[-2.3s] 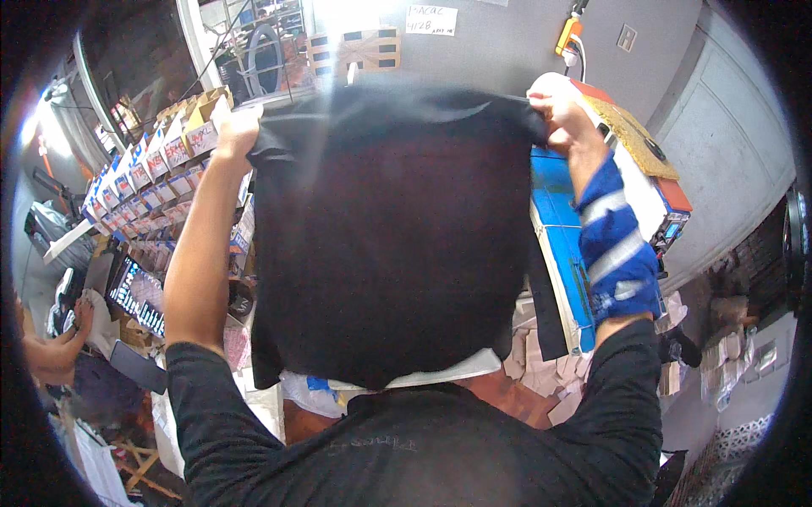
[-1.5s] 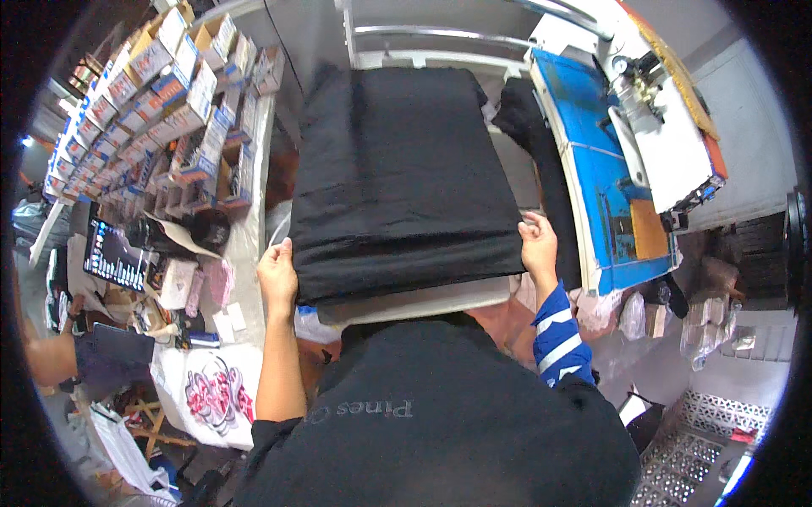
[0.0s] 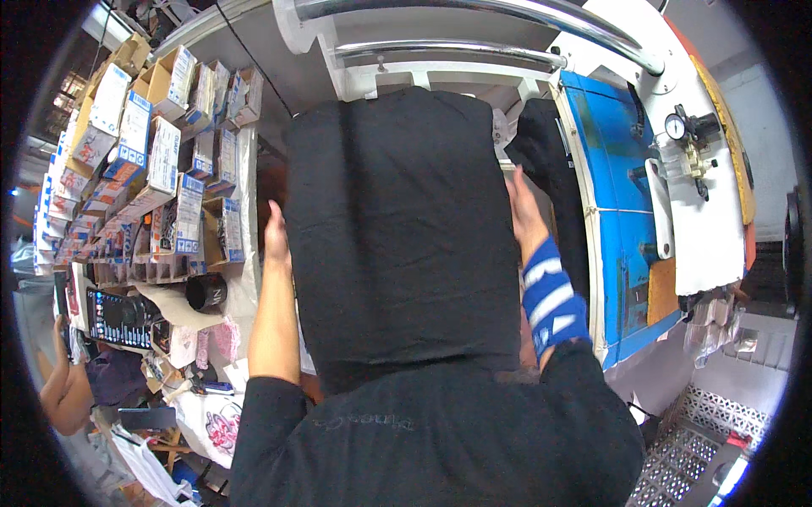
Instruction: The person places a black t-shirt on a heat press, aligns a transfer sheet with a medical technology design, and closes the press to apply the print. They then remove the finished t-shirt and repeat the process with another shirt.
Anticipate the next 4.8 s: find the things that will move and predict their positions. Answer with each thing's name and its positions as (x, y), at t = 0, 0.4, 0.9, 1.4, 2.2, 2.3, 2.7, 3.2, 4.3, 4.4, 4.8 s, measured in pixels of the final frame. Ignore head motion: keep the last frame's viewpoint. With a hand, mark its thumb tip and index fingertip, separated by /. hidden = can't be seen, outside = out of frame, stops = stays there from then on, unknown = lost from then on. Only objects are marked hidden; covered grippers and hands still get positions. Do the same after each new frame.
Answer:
left hand: (271, 202)/(303, 195) (279, 152)/(273, 146) (283, 127)/(276, 135) (284, 123)/(276, 122) (275, 141)/(278, 144) (287, 143)/(301, 149) (276, 151)/(277, 161) (282, 146)/(281, 154) (287, 222)/(297, 226) (287, 229)/(296, 231) (300, 311)/(301, 307)
right hand: (515, 169)/(484, 175) (502, 123)/(507, 116) (487, 100)/(495, 106) (495, 99)/(505, 104) (488, 118)/(491, 121) (505, 128)/(487, 136) (503, 125)/(503, 133) (512, 122)/(512, 134) (501, 180)/(498, 183) (500, 184)/(496, 186) (513, 294)/(507, 289)

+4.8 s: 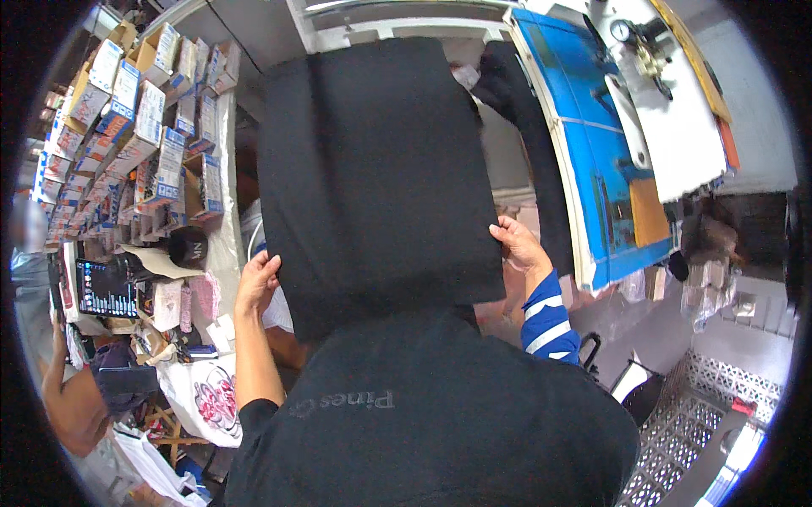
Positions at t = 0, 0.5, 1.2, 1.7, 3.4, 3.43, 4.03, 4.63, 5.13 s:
left hand: (275, 256)/(276, 253) (283, 283)/(288, 275) (285, 281)/(287, 282) (405, 277)/(420, 254) (350, 76)/(350, 66) (350, 76)/(349, 66) (261, 165)/(257, 159) (210, 291)/(201, 295) (209, 283)/(209, 280)
right hand: (489, 221)/(483, 219) (502, 239)/(498, 232) (495, 234)/(488, 237) (464, 112)/(476, 102) (353, 82)/(355, 67) (354, 79)/(356, 66) (457, 68)/(465, 61) (418, 246)/(415, 214) (395, 253)/(388, 238)

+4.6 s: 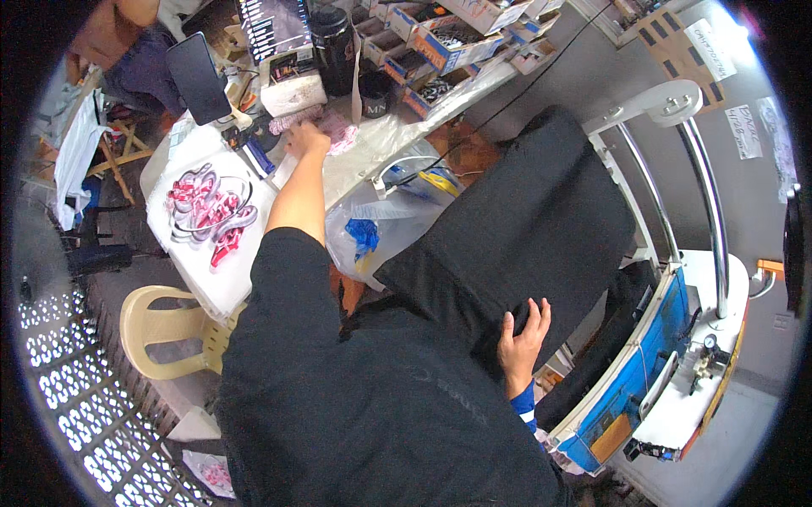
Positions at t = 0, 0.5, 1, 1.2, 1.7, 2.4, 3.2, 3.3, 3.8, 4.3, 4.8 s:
small pink transfer label: (335, 134) (377, 133) (543, 287) (574, 284) (601, 231) (608, 235) (604, 228) stops
left hand: (319, 134)/(309, 126) (362, 140)/(361, 137) (527, 257)/(532, 249) (570, 179)/(577, 175) (599, 191)/(605, 193) (572, 237)/(586, 218) (572, 230)/(584, 212) stops
right hand: (509, 317)/(532, 300) (504, 307)/(513, 295) (542, 297)/(540, 297) (569, 293)/(567, 293) (600, 238)/(600, 239) (581, 248)/(597, 243) stops

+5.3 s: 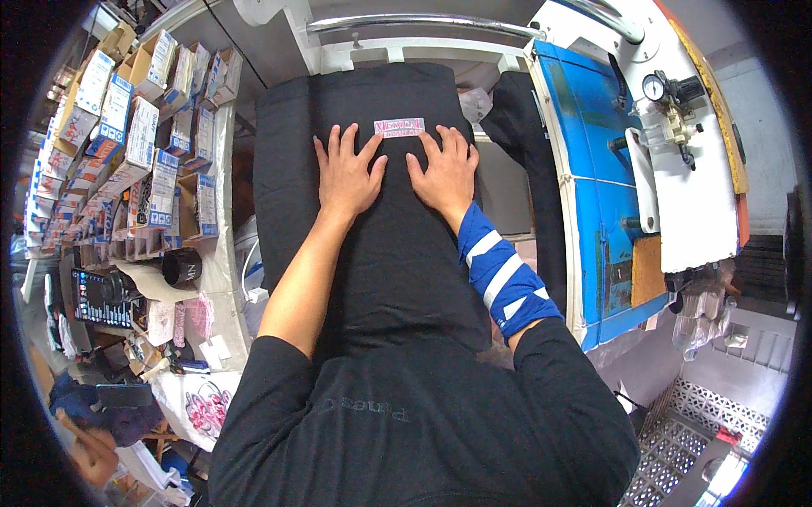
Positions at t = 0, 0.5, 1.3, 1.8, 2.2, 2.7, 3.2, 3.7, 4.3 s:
blue and white heat press head: (636, 174) (636, 174) (636, 174) (632, 181) (631, 185) (629, 186) (629, 184) (610, 209) (471, 299)

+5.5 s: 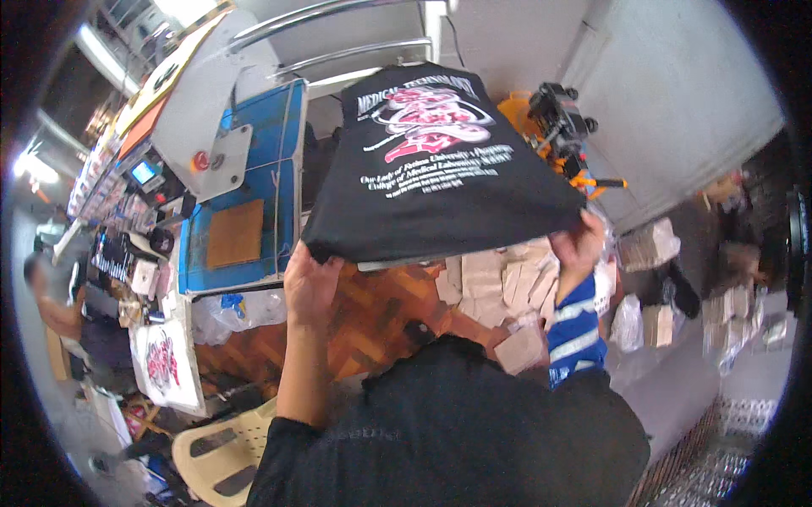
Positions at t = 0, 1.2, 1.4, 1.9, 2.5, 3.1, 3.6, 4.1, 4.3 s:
black t-shirt with medical technology print: (431, 152) outside outside outside outside outside outside outside (481, 506)
left hand: (300, 245)/(319, 227) outside (570, 496)/(568, 488) outside (524, 505)/outside (558, 486)/(562, 482) (560, 484)/(567, 481) outside outside
right hand: (588, 211)/(576, 184) outside outside outside outside outside outside/(421, 506) (414, 506)/(413, 495) (404, 505)/(398, 499)

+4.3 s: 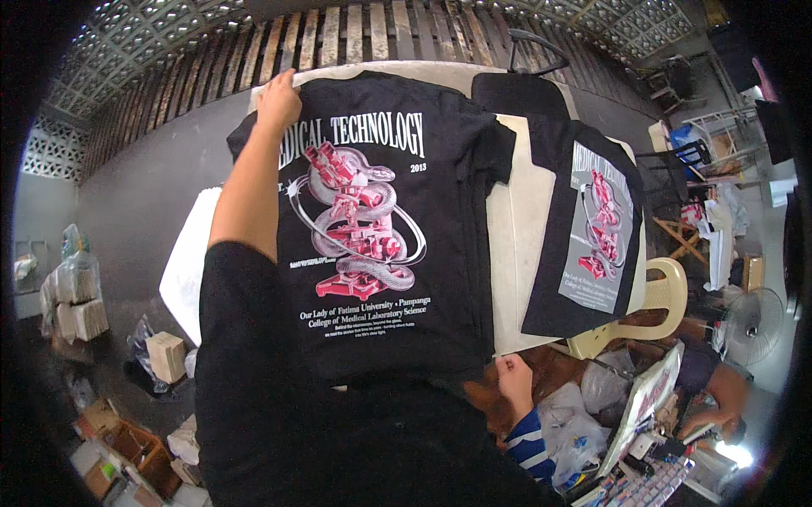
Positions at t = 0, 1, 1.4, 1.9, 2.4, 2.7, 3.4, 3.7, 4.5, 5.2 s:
black t-shirt with medical technology print: (368, 228) (367, 217) (436, 322) (568, 406) (586, 427) (611, 474) outside outside outside outside
left hand: (296, 85)/(292, 76) (332, 101)/(334, 91) (569, 408)/(587, 383) (697, 485)/(698, 435) (691, 504)/(696, 469) unknown
right hand: (498, 358)/(501, 361) (468, 328)/(472, 326) (540, 383)/(578, 354) outside/(654, 479) outside/(660, 488) outside unknown

